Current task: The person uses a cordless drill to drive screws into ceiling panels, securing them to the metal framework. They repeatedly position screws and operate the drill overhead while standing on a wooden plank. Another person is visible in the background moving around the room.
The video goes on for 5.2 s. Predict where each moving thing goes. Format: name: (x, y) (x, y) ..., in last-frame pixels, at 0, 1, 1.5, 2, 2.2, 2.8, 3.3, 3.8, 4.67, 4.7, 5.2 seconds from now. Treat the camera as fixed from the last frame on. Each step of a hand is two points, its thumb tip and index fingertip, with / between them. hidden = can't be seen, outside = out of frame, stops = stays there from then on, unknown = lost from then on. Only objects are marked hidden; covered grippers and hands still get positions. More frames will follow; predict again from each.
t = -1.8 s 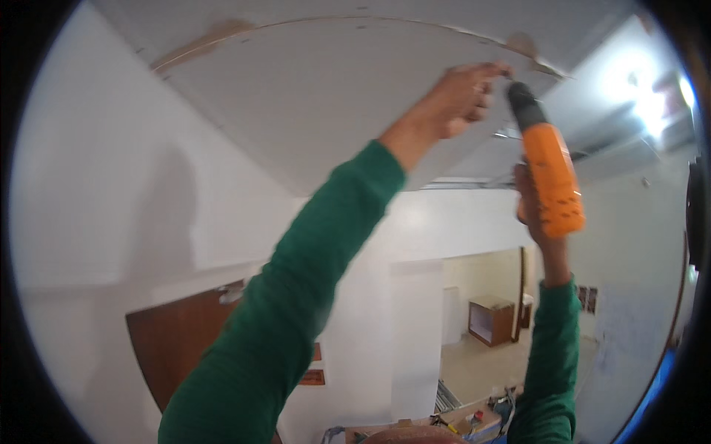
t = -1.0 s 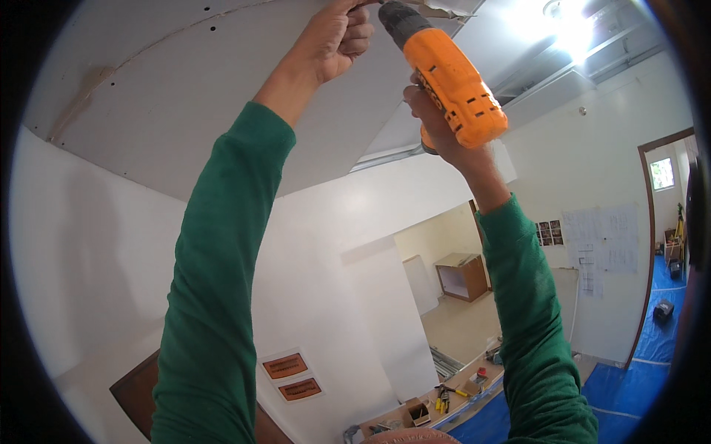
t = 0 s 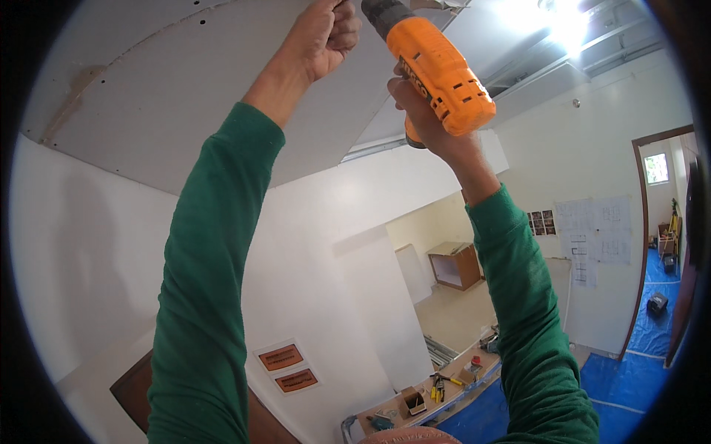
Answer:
orange cordless drill: (433, 67) (427, 62) (443, 59) (432, 39) (432, 39) (433, 36) (433, 35) (426, 31) (430, 35) (430, 35) (425, 26)
left hand: outside outside/(365, 5) (451, 130)/(386, 58) (480, 118)/(447, 55) (481, 115)/(449, 53) (481, 116)/(450, 53) (480, 115)/(450, 54) (472, 111)/(439, 50) (460, 112)/(441, 56) (463, 112)/(441, 54) (455, 99)/(433, 45)
right hand: (393, 90)/(397, 76) (383, 87)/(389, 78) (390, 97)/(393, 70) (407, 91)/(412, 65) (408, 88)/(412, 64) (406, 85)/(410, 61) (405, 83)/(409, 61) (405, 75)/(408, 54) (407, 75)/(409, 55) (407, 75)/(409, 54) (407, 67)/(410, 46)

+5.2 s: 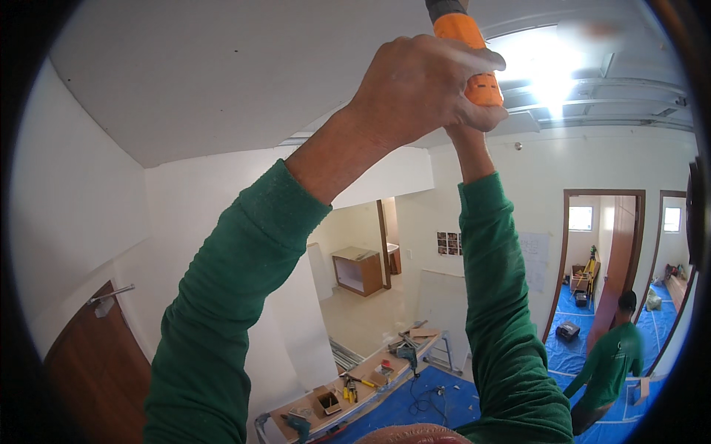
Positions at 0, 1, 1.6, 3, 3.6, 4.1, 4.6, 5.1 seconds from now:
orange cordless drill: (468, 46) (495, 113) outside outside outside (451, 430) (456, 399) (440, 406)
small black screw: hidden hidden hidden hidden hidden (425, 387) (422, 340) (421, 330)
left hand: (485, 114)/(487, 67) (464, 235)/(453, 206) outside outside outside (422, 389)/(428, 399) (414, 331)/(424, 341) (415, 318)/(424, 330)
right hand: (420, 69)/(429, 53) (461, 130)/(468, 114) outside/(446, 441) outside outside (439, 425)/(446, 414) (432, 409)/(439, 394) (425, 403)/(435, 393)

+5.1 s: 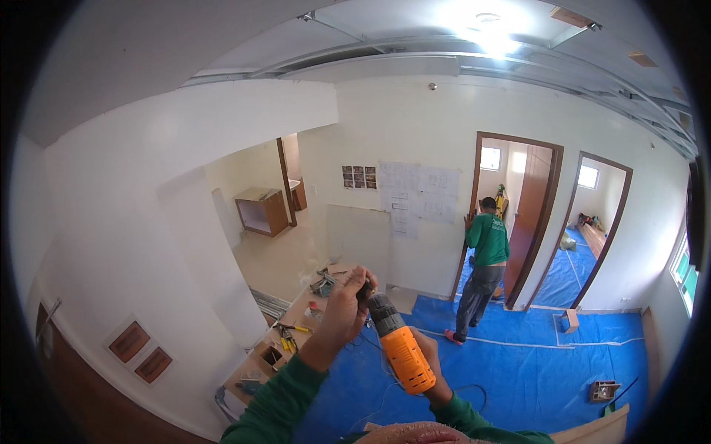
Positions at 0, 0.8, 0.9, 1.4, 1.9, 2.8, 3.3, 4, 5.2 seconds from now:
orange cordless drill: (401, 350) (465, 90) (453, 80) (448, 49) (445, 51) (435, 48) (436, 45) stops
small black screw: (366, 279) (457, 6) (446, 5) hidden hidden hidden hidden hidden hidden
left hand: (358, 267)/(369, 278) (456, 5)/(458, 15) outside/(443, 6) outside outside outside outside stops
right hand: (387, 350)/(393, 339) (437, 83)/(438, 78) (424, 71)/(426, 64) (422, 39)/(422, 35) (417, 39)/(420, 36) (409, 32)/(408, 31) (409, 29)/(409, 28) (405, 30)/(405, 31) (406, 29)/(403, 27)

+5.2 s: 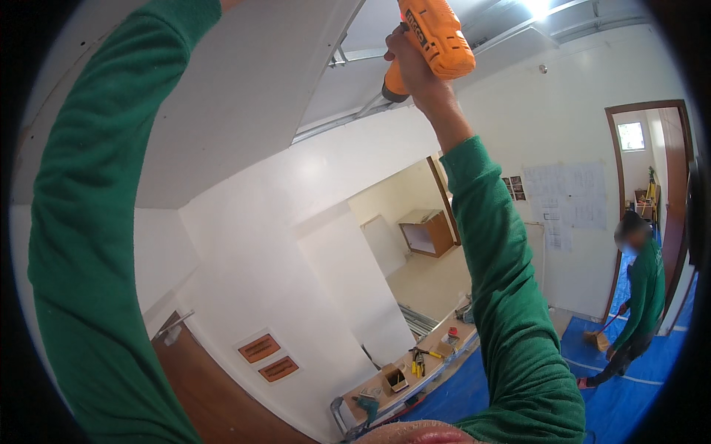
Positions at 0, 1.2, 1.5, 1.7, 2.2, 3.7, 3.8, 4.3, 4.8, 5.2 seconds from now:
orange cordless drill: (433, 33) (433, 29) (437, 29) (434, 29) (433, 28) (431, 22) (430, 22) (434, 21) (484, 121) (460, 342)
right hand: (390, 37)/(390, 36) (392, 38)/(394, 38) (392, 37)/(397, 37) (395, 38)/(399, 38) (400, 40)/(404, 40) (403, 34)/(410, 20) (405, 34)/(412, 20) (413, 33)/(417, 15) (452, 134)/(459, 113) (438, 354)/(440, 339)

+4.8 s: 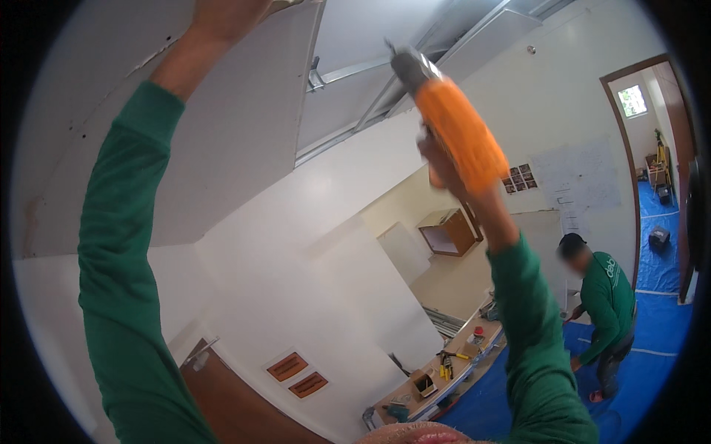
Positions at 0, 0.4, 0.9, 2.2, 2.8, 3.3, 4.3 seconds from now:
orange cordless drill: (455, 124) (469, 348) (473, 346) (423, 167) (411, 46) (380, 40) (372, 38)
left hand: outside outside outside outside outside/(316, 0) outside/(343, 1) outside/(349, 3)
right hand: (424, 144)/(428, 121) (446, 362)/(448, 347) (453, 364)/(455, 354) (387, 169)/(379, 168) (370, 40)/(361, 47) (339, 30)/(335, 39) (329, 32)/(327, 33)

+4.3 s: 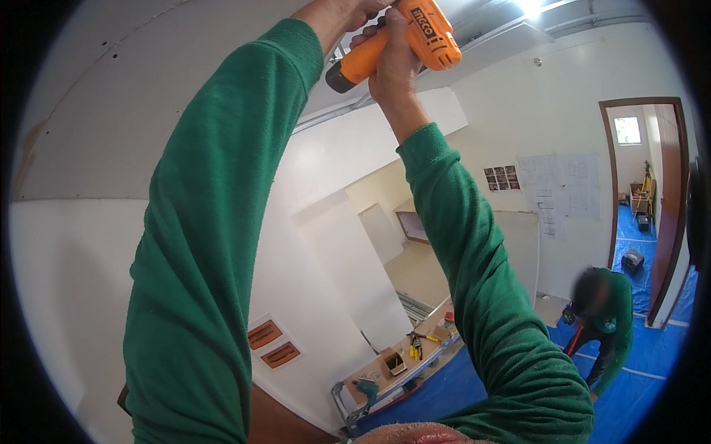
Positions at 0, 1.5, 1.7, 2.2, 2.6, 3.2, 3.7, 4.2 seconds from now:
orange cordless drill: (422, 30) (423, 40) (426, 34) (427, 37) (431, 41) (471, 74) (498, 256) (482, 297)
left hand: outside outside/(404, 1) outside outside outside outside outside outside
right hand: (389, 15)/(382, 14) (383, 29)/(375, 26) (383, 26)/(381, 26) (384, 30)/(382, 27) (390, 24)/(389, 23) (433, 64)/(431, 59) (468, 258)/(464, 247) (458, 303)/(456, 300)

